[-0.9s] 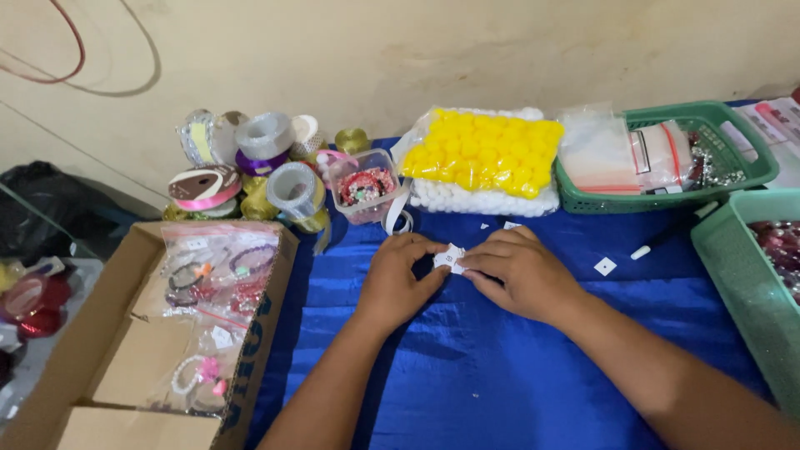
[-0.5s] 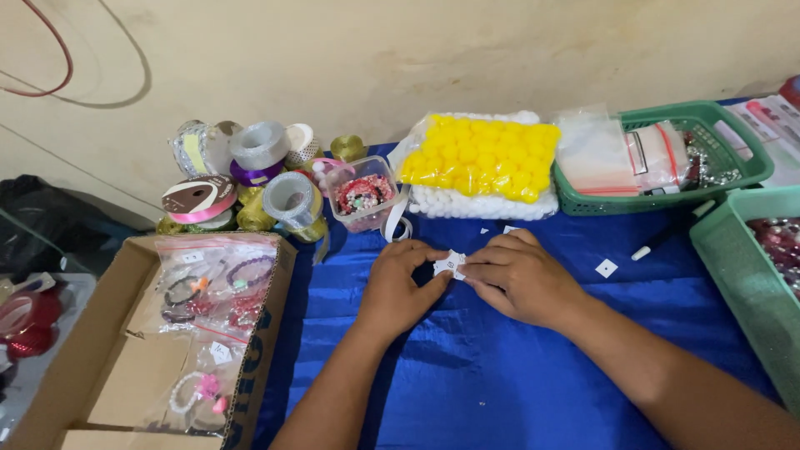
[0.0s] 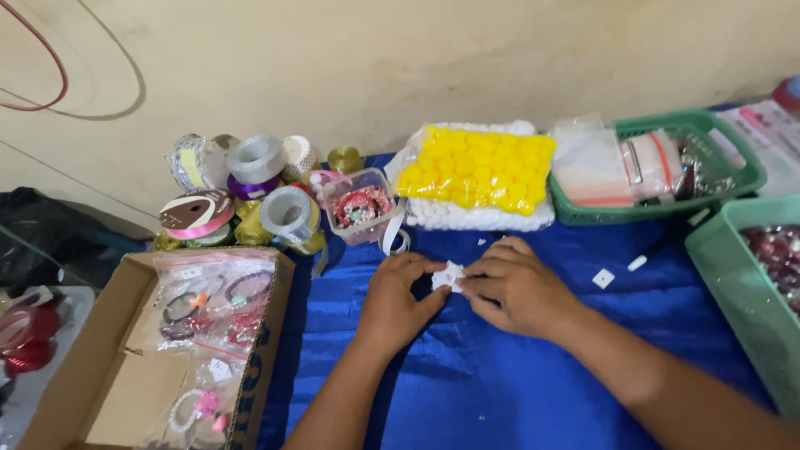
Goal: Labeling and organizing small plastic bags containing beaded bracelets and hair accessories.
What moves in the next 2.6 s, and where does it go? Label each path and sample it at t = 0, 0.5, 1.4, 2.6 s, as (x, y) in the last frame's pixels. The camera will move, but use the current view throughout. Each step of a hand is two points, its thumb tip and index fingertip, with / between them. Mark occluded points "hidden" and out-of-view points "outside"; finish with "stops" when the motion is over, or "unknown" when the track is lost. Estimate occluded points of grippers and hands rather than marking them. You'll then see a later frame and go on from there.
right hand: (469, 300)/(467, 290) (466, 297)/(460, 285) (464, 295)/(459, 283) (487, 301)/(489, 280)

